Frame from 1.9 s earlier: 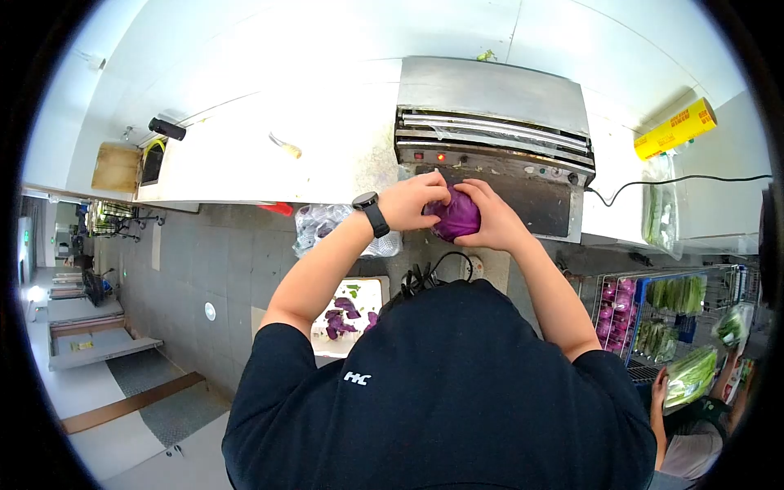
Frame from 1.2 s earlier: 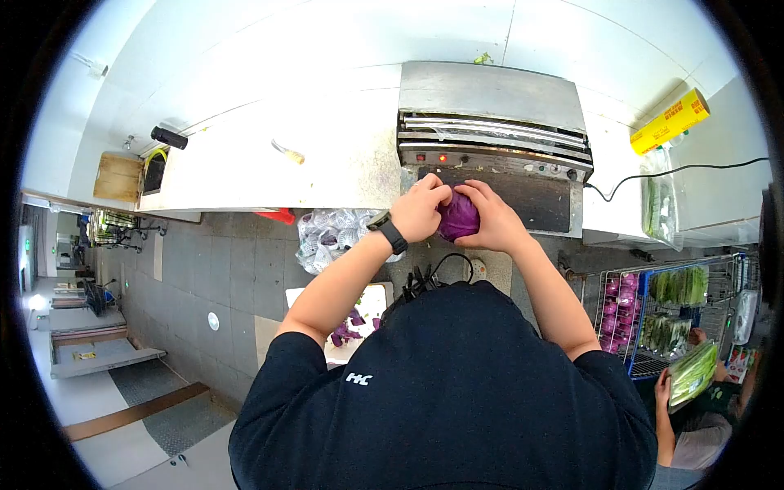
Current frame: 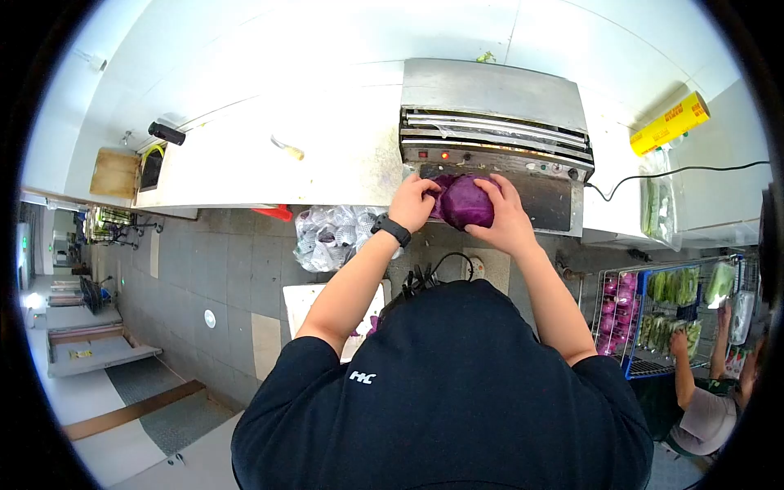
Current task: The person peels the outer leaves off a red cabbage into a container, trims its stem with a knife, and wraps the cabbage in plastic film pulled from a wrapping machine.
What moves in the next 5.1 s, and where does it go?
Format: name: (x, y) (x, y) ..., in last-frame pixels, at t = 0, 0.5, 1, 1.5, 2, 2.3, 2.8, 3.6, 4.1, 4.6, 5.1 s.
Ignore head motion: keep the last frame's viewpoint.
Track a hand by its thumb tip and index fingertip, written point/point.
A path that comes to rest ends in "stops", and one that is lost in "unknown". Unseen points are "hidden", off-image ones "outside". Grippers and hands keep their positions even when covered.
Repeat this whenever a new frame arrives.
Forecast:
red cabbage: (467, 203) (490, 198) (482, 222) (445, 177) (368, 247) (400, 234) (420, 234) (390, 222) (347, 207) (315, 255) (301, 245)
large purple cabbage leaf: (437, 196) (446, 194) (407, 231) (277, 318) hidden hidden hidden hidden hidden hidden hidden
left hand: (429, 194)/(437, 185) (446, 191)/(434, 187) (398, 235)/(386, 229) (279, 325)/(277, 324) (347, 291)/(337, 227) (372, 278)/(369, 225) (388, 280)/(388, 234) (328, 307)/(323, 312) (306, 300)/(280, 282) (286, 259)/(297, 239) (262, 249)/(298, 219)
right hand: (477, 224)/(484, 180) (488, 215)/(508, 171) (490, 231)/(497, 191) (483, 155)/(447, 155) (402, 193)/(365, 208) (437, 188)/(398, 195) (453, 191)/(412, 195) (423, 184)/(376, 184) (382, 181)/(335, 183) (319, 314)/(311, 216) (340, 248)/(352, 182)

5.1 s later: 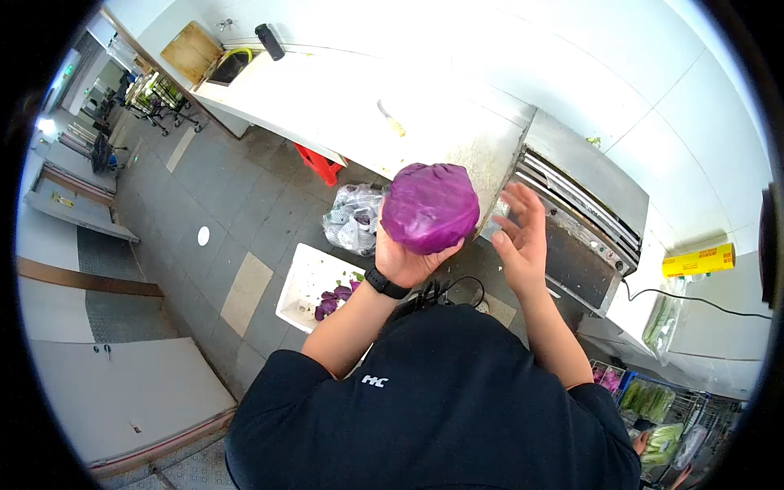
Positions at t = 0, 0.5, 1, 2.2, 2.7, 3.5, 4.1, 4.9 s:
red cabbage: (430, 208) (457, 223) (429, 236) (464, 204) (574, 253) (575, 254) (570, 249) (557, 253)
knife with wooden handle: (391, 119) (391, 119) hidden (560, 231) (582, 284) (578, 278) (567, 283) (635, 306)
left hand: (387, 191)/(440, 184) (451, 266)/(420, 157) (389, 246)/(418, 220) (450, 202)/(457, 165) (575, 268)/(580, 230) (579, 266)/(580, 228) (580, 255)/(572, 219) (554, 264)/(559, 221)
right hand: (491, 229)/(518, 182) (482, 255)/(473, 199) (480, 240)/(482, 223) (535, 261)/(540, 242) (576, 295)/(572, 297) (576, 283)/(570, 291) (565, 293)/(565, 299) (630, 314)/(631, 315)

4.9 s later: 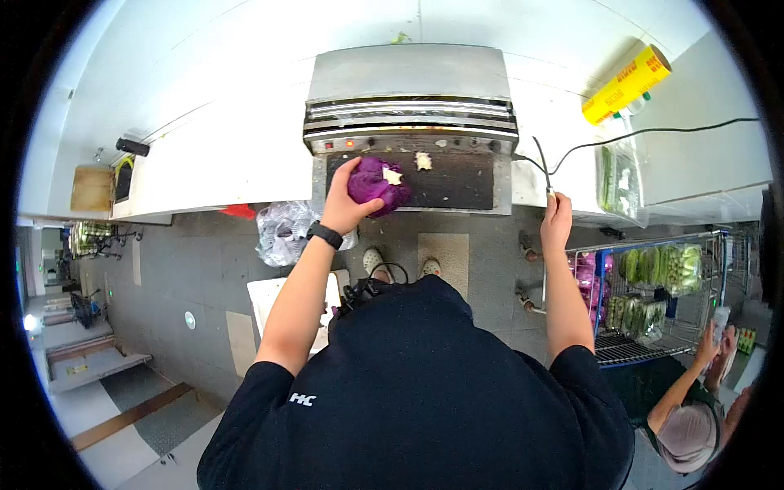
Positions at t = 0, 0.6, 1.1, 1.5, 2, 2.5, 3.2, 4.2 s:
red cabbage: (376, 186) (380, 183) (344, 184) (230, 298) (214, 382) (197, 349) (265, 242) (275, 183)
knife with wooden handle: (548, 181) (535, 176) (527, 162) stops
cabbage stem piece: (424, 160) (424, 160) (420, 159) (404, 177) hidden hidden hidden hidden
left hand: (380, 200)/(358, 155) (384, 193)/(358, 154) (315, 190)/(322, 168) (211, 323)/(216, 291) (204, 407)/(208, 379) (182, 380)/(186, 319) (243, 291)/(233, 205) (249, 215)/(241, 153)
right hand: (544, 195)/(548, 193) (533, 181)/(540, 178) (424, 173)/(418, 161) (396, 182)/(394, 180) (234, 334)/(220, 328) (211, 344)/(192, 335) (323, 202)/(325, 152) (287, 186)/(290, 152)

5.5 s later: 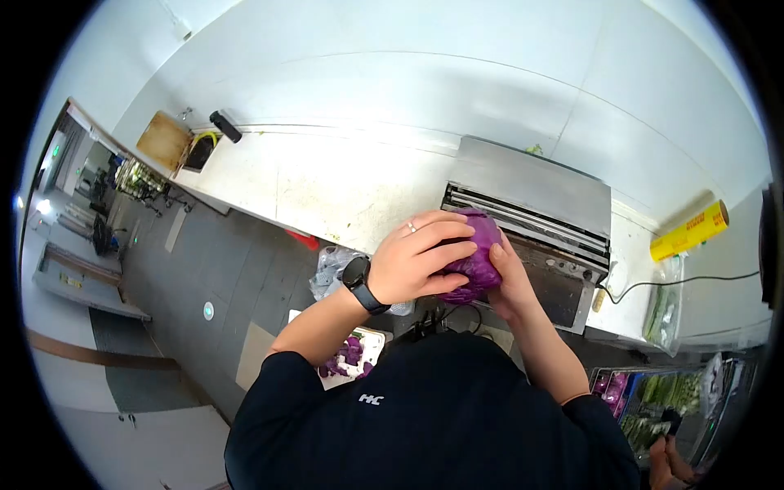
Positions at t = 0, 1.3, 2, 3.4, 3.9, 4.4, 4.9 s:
red cabbage: (469, 255) (441, 268) (441, 273) (316, 270) (281, 304) (333, 368) (267, 399)
left hand: (460, 274)/(473, 243) (395, 343)/(400, 347) (435, 282)/(423, 267) (265, 318)/(259, 307) (269, 321)/(264, 325) (341, 398)/(316, 388) (273, 412)/(258, 426)
right hand: (490, 240)/(476, 218) (472, 242)/(446, 244) (462, 257)/(460, 235) (321, 245)/(317, 251) (296, 288)/(302, 277) (349, 355)/(348, 325) (272, 384)/(273, 364)

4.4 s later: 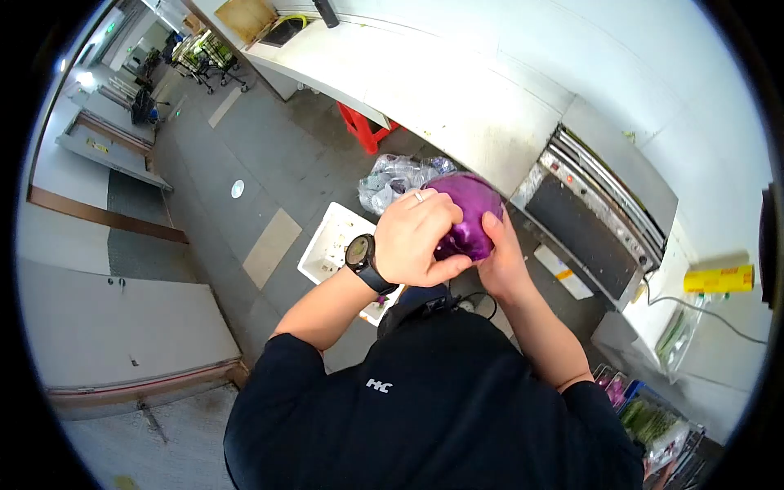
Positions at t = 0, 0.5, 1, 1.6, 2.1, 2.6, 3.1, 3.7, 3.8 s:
red cabbage: (463, 218) (357, 238) (308, 218) (316, 222) (308, 222) (316, 242) (317, 246) (336, 200) (338, 199)
left hand: (476, 249)/(448, 229) (361, 255)/(332, 270) (196, 250)/(217, 260) (227, 247)/(247, 200) (248, 235)/(279, 192) (282, 257)/(279, 216) (291, 254)/(265, 241) (282, 262)/(269, 255) (281, 265)/(272, 261)
right hand: (484, 210)/(476, 188) (379, 217)/(376, 200) (335, 188)/(302, 203) (341, 180)/(299, 196) (365, 176)/(324, 190) (367, 203)/(331, 208) (364, 200)/(324, 213) (368, 177)/(330, 178) (372, 177)/(333, 177)

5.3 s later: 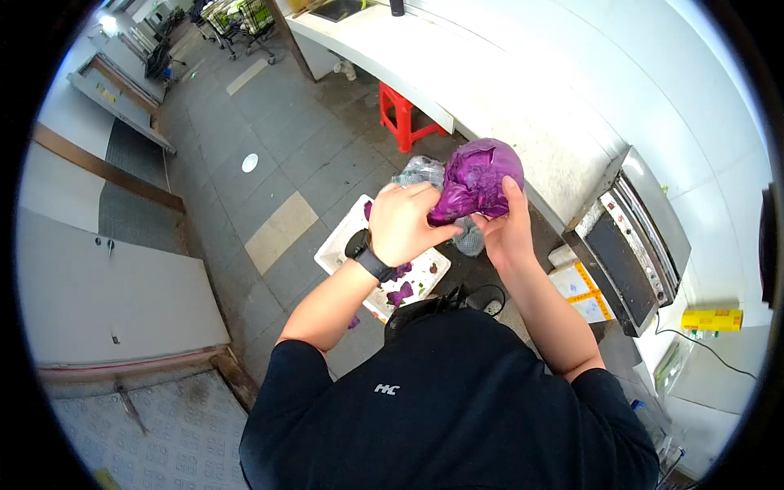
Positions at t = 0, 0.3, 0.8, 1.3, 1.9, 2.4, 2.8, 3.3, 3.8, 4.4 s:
red cabbage: (484, 178) (479, 163) (517, 159) (565, 225) (679, 212) (668, 217) stops
large purple cabbage leaf: (451, 206) (444, 227) hidden hidden hidden hidden hidden hidden hidden hidden
left hand: (452, 223)/(433, 210) (447, 252)/(450, 246) (405, 246)/(397, 233) (571, 224)/(553, 181) (677, 225)/(687, 191) (665, 224)/(671, 196) (667, 214)/(671, 194) (632, 198)/(635, 203) (637, 205)/(638, 204) (633, 186)/(634, 185)
right hand: (506, 174)/(499, 169) (513, 156)/(475, 154) (548, 158)/(481, 146) (561, 263)/(592, 218) (676, 234)/(689, 214) (671, 238)/(682, 217) (669, 238)/(684, 222) (677, 277)/(680, 271) (673, 279)/(675, 274) (665, 271)/(666, 270)

